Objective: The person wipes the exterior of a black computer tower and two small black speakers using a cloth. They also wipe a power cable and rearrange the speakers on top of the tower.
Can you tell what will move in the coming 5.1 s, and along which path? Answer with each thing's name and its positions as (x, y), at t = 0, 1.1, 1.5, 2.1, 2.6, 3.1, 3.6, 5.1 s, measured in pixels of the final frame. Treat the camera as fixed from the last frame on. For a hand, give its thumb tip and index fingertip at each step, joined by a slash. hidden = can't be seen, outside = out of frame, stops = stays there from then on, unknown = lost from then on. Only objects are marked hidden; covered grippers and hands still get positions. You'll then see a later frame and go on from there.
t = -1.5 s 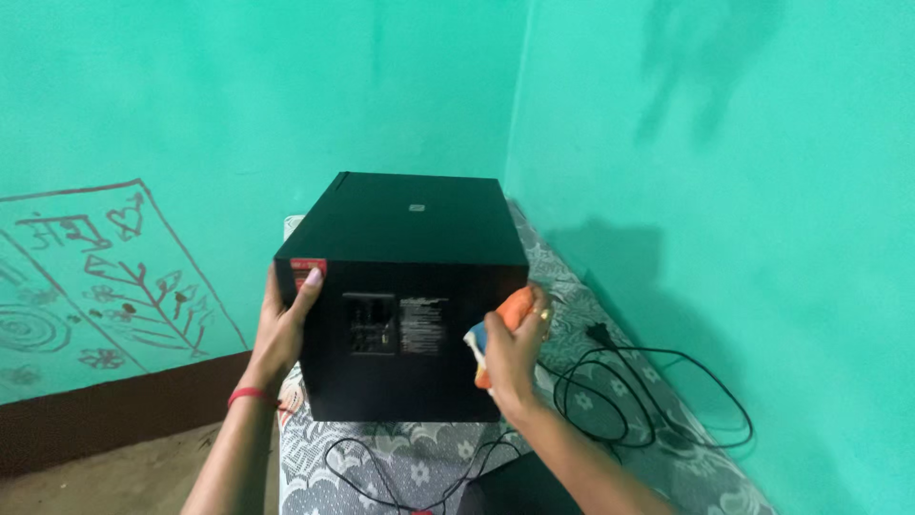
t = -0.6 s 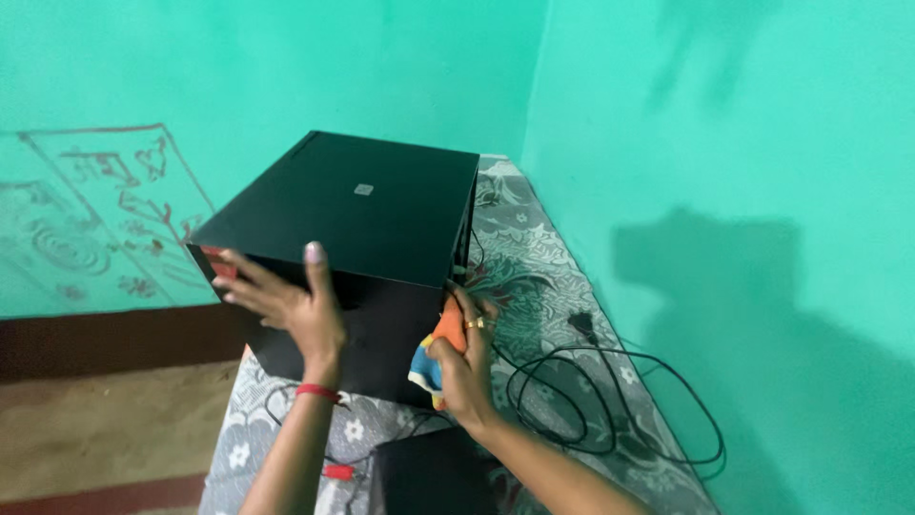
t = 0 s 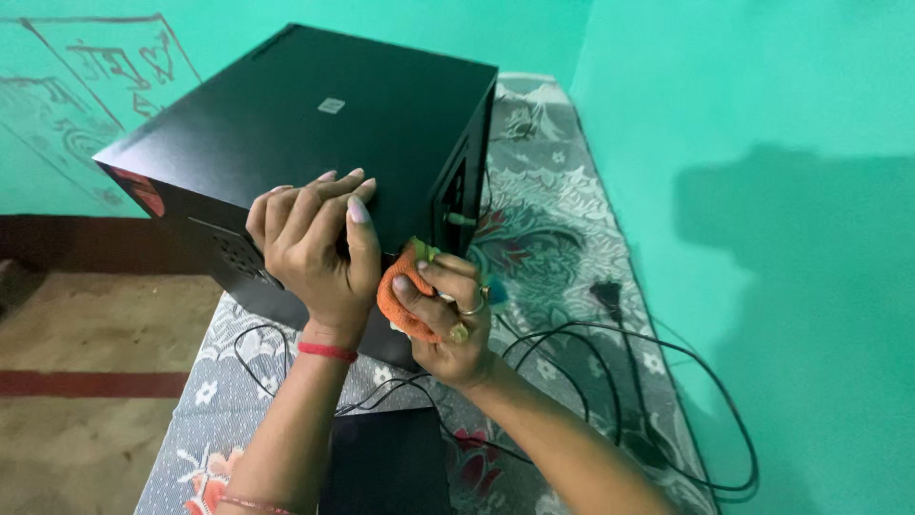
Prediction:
black box-shaped tower: (315, 186) (297, 179) stops
orange multicolored cloth: (409, 293) (460, 330) (468, 346) (489, 106) (468, 143) (449, 194) (407, 267) (513, 154)
left hand: (357, 194)/(372, 186) (369, 188)/(388, 177) (343, 159)/(371, 175) (384, 182)/(394, 165) (371, 184)/(389, 176) (384, 177)/(379, 96) (359, 167)/(320, 65) (457, 68)/(437, 63)
right hand: (400, 300)/(394, 284) (425, 352)/(427, 349) (439, 360)/(428, 364) (494, 83)/(486, 51) (471, 109)/(465, 86) (455, 171)/(440, 137) (410, 242)/(389, 217) (498, 141)/(494, 118)

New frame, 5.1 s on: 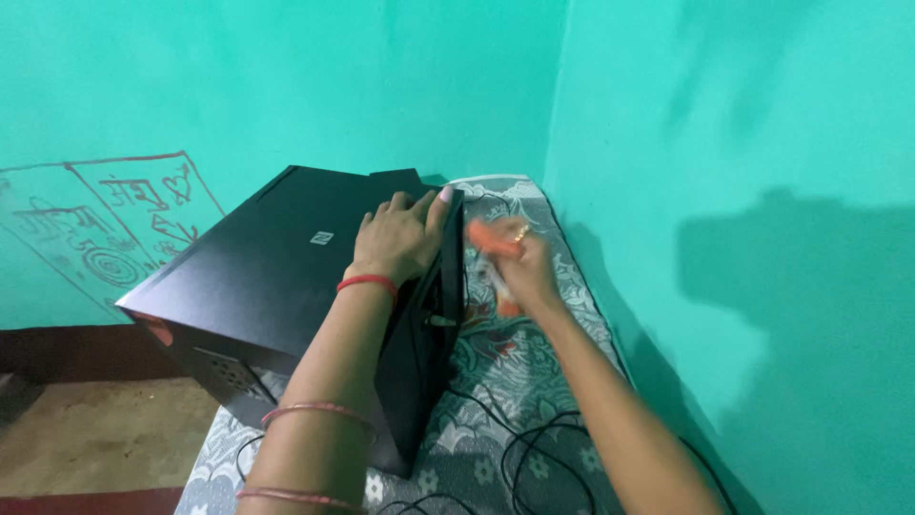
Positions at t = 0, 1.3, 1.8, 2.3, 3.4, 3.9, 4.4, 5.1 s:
orange multicolored cloth: (495, 257) (473, 268) (487, 324) (469, 311) (496, 256) (464, 263) (456, 294) (434, 369)
left hand: (442, 201)/(428, 195) (460, 227)/(450, 185) (456, 232)/(450, 184) (456, 231)/(448, 187) (458, 197)/(449, 190) (458, 196)/(450, 191) (457, 192)/(453, 189) (448, 221)/(432, 201)
right hand: (482, 248)/(476, 231) (467, 260)/(465, 249) (484, 294)/(475, 308) (469, 279)/(464, 273) (499, 246)/(500, 225) (464, 243)/(451, 223) (457, 276)/(444, 258) (449, 362)/(434, 336)

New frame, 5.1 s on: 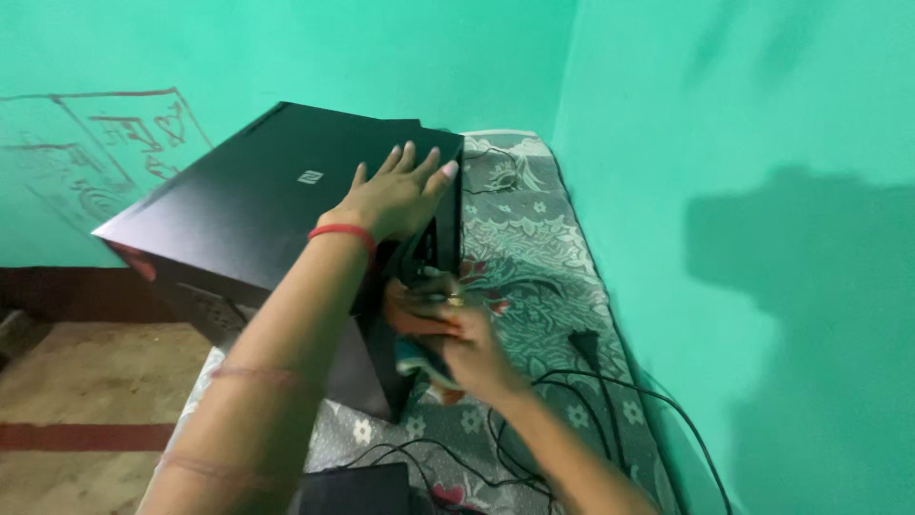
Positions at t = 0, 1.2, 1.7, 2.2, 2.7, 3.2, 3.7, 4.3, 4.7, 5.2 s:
orange multicolored cloth: (419, 336) (410, 338) (416, 365) (446, 372) (450, 234) (458, 303) (450, 276) (466, 297) (454, 252) (422, 282)
left hand: (447, 173)/(431, 150) (412, 203)/(391, 173) (412, 204)/(393, 173) (388, 194)/(375, 163) (457, 171)/(439, 147) (463, 196)/(439, 148) (460, 180)/(442, 148) (446, 172)/(434, 150) (447, 165)/(442, 152) (454, 158)/(448, 148)
right hand: (437, 330)/(422, 301) (402, 365)/(412, 313) (409, 384)/(418, 339) (454, 358)/(439, 348) (452, 199)/(458, 169) (467, 269)/(457, 273) (451, 257)/(448, 235) (472, 283)/(460, 275) (464, 238)/(458, 200) (423, 268)/(424, 243)

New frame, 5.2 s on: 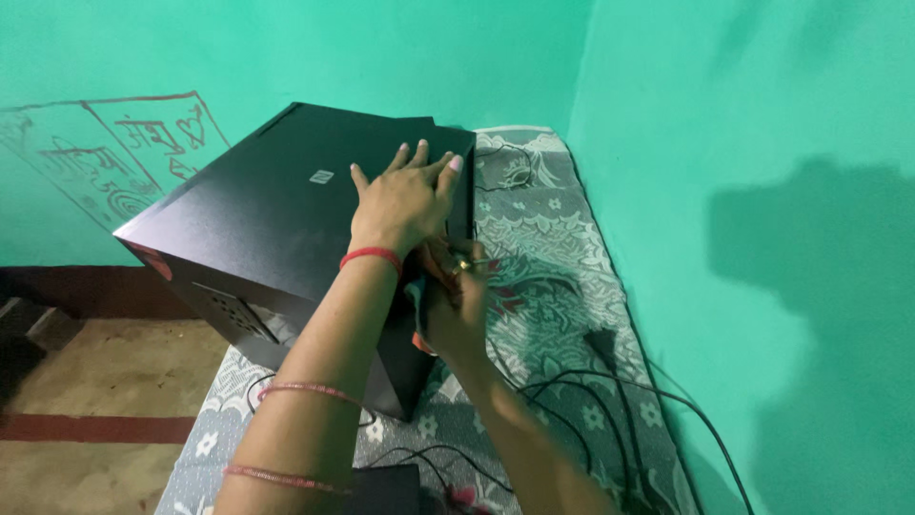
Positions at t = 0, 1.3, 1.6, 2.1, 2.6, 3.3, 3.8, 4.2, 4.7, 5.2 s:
orange multicolored cloth: (427, 286) (429, 391) (427, 364) (446, 264) (458, 326) (444, 298) (445, 328) (444, 289) (439, 324) (440, 337)
right hand: (428, 272)/(428, 249) (437, 386)/(433, 360) (435, 374)/(437, 352) (457, 235)/(454, 200) (466, 299)/(458, 287) (453, 294)/(448, 263) (434, 303)/(430, 299) (449, 276)/(451, 247) (445, 330)/(433, 291) (448, 336)/(446, 295)

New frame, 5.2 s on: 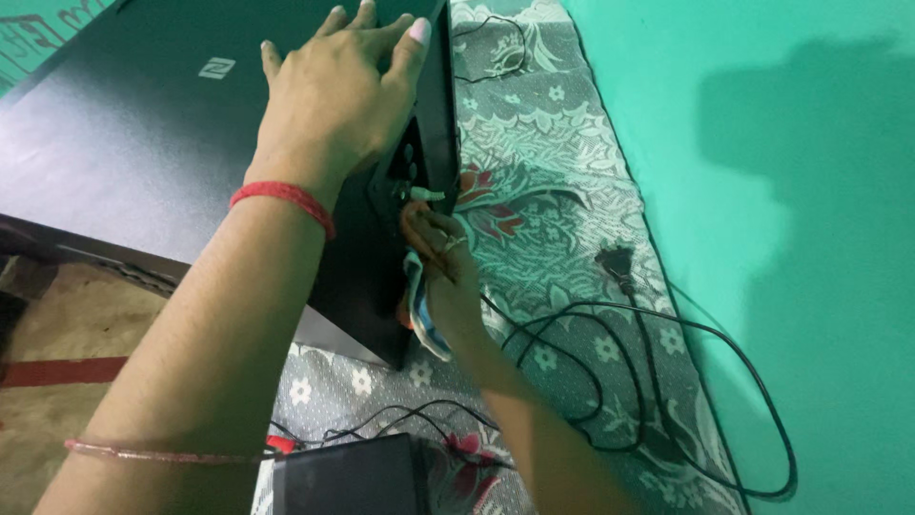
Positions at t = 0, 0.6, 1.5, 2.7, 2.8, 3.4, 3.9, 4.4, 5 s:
orange multicolored cloth: (420, 275) (439, 290) (509, 234) (466, 200) (482, 174) (540, 102) (601, 189) (626, 298) (602, 283)
black power cable with plug: (626, 358) (626, 358) (626, 358) (626, 358) (626, 358) (626, 358) (626, 358) (605, 370) (583, 356)
left hand: (414, 36)/(403, 18) (421, 51)/(409, 27) (398, 96)/(399, 23) (461, 225)/(465, 200) (458, 227)/(462, 200) (451, 224)/(455, 184) (479, 241)/(486, 191) (560, 303)/(562, 273) (544, 298)/(537, 290)
right hand: (431, 273)/(425, 223) (453, 280)/(425, 247) (524, 207)/(506, 183) (472, 154)/(461, 154) (492, 134)/(481, 132) (548, 48)/(567, 47) (577, 150)/(587, 144) (610, 271)/(643, 248) (612, 268)/(628, 253)

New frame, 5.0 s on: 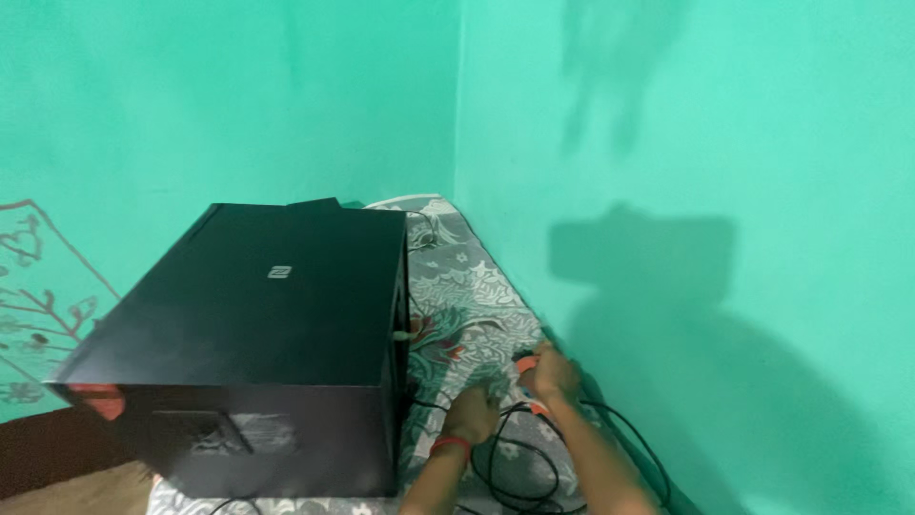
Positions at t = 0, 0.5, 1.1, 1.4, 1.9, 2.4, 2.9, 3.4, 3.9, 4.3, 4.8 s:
orange multicolored cloth: (530, 379) (504, 347) (527, 316) (532, 291) (575, 296) (551, 317) (546, 315) (552, 306) (551, 351) (593, 338) (607, 324)
black power cable with plug: (536, 436) (499, 440) (499, 455) (508, 434) (503, 424) (518, 426) (523, 433) (523, 453) (526, 331) (547, 383) (529, 374)
left hand: (496, 399)/(488, 397) (483, 314)/(505, 322) (527, 342)/(520, 308) (535, 327)/(515, 297) (528, 259)/(526, 226) (524, 253)/(543, 226) (530, 266)/(517, 251) (541, 241)/(529, 231) (391, 63)/(392, 44) (577, 211)/(596, 183) (581, 213)/(605, 217)
right hand: (533, 366)/(540, 353) (487, 340)/(501, 323) (536, 288)/(540, 254) (544, 262)/(540, 239) (599, 255)/(590, 224) (557, 275)/(565, 235) (568, 251)/(541, 252) (556, 255)/(560, 220) (549, 320)/(549, 297) (603, 293)/(576, 308) (607, 271)/(584, 271)

